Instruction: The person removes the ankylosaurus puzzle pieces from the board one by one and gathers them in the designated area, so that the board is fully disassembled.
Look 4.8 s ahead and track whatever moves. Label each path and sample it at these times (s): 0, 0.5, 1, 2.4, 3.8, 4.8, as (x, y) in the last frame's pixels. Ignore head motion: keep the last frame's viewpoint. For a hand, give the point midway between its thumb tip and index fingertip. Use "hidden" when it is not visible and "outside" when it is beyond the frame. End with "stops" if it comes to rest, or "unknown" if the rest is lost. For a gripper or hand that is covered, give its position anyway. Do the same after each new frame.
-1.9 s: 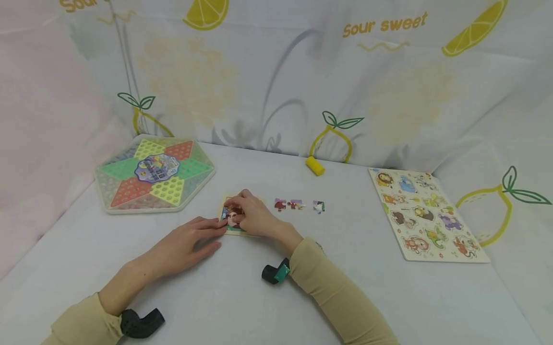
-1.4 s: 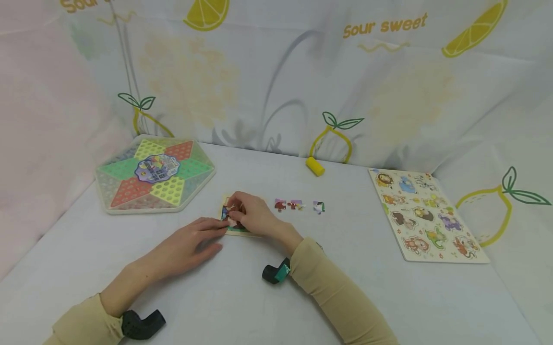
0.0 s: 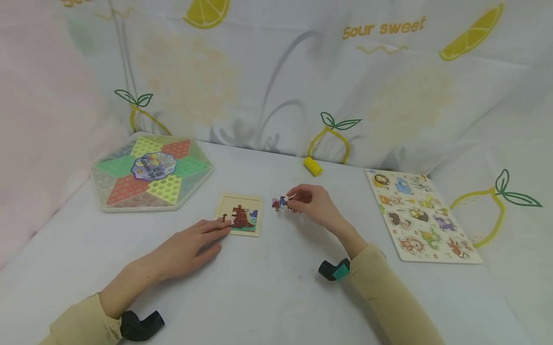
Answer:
blue and brown jigsaw piece: (284, 203) (280, 216) (277, 217) (277, 218) hidden hidden
left hand: (220, 239) (223, 238) (224, 239) (229, 244) (230, 245) unknown
right hand: (280, 201) (278, 213) (276, 217) (275, 220) (234, 210) (234, 213)

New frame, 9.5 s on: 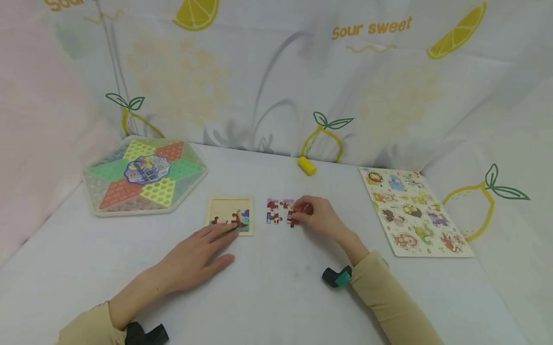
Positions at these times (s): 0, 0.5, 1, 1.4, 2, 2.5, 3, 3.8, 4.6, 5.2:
right hand: (288, 213) (285, 213) (288, 217) (288, 220) (290, 220) (289, 220) (261, 206) (234, 218) stops

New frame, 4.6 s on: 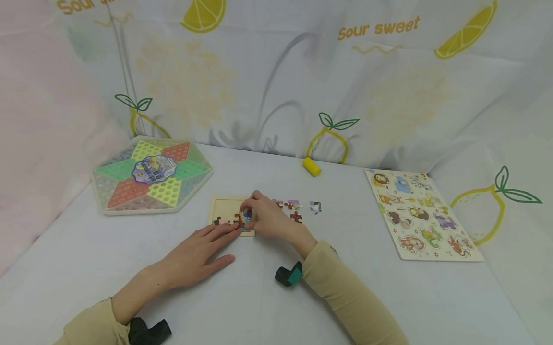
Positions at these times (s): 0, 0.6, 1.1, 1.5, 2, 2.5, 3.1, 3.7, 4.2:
purple and blue jigsaw piece: (246, 216) (246, 215) (247, 215) (246, 215) (246, 215) (246, 215) (246, 215) (247, 213) (250, 203)
right hand: (238, 219) (238, 219) (237, 219) (237, 220) (237, 219) (238, 218) (237, 219) (236, 214) (245, 204)

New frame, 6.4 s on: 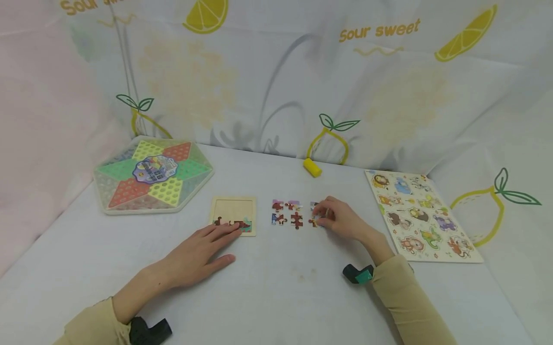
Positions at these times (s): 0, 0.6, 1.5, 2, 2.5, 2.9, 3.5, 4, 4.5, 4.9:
left hand: (234, 244) (233, 244) (232, 246) (232, 244) (215, 231) (208, 226) (207, 226) unknown
right hand: (312, 219) (317, 223) (317, 224) (293, 206) (226, 217) (215, 223) stops

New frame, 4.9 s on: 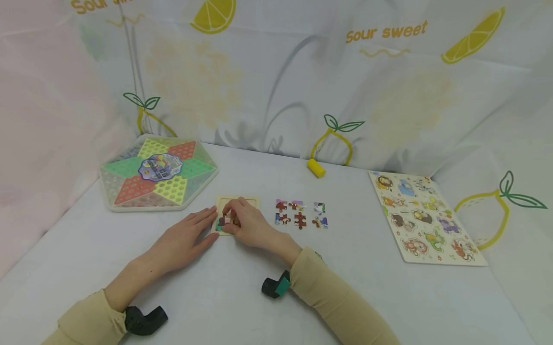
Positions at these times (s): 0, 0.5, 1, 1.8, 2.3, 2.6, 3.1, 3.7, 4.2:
green and brown jigsaw piece: (221, 224) (222, 223) (230, 223) (279, 235) stops
right hand: (218, 222) (219, 219) (227, 216) (275, 232) (276, 231) (276, 232) (279, 238) stops

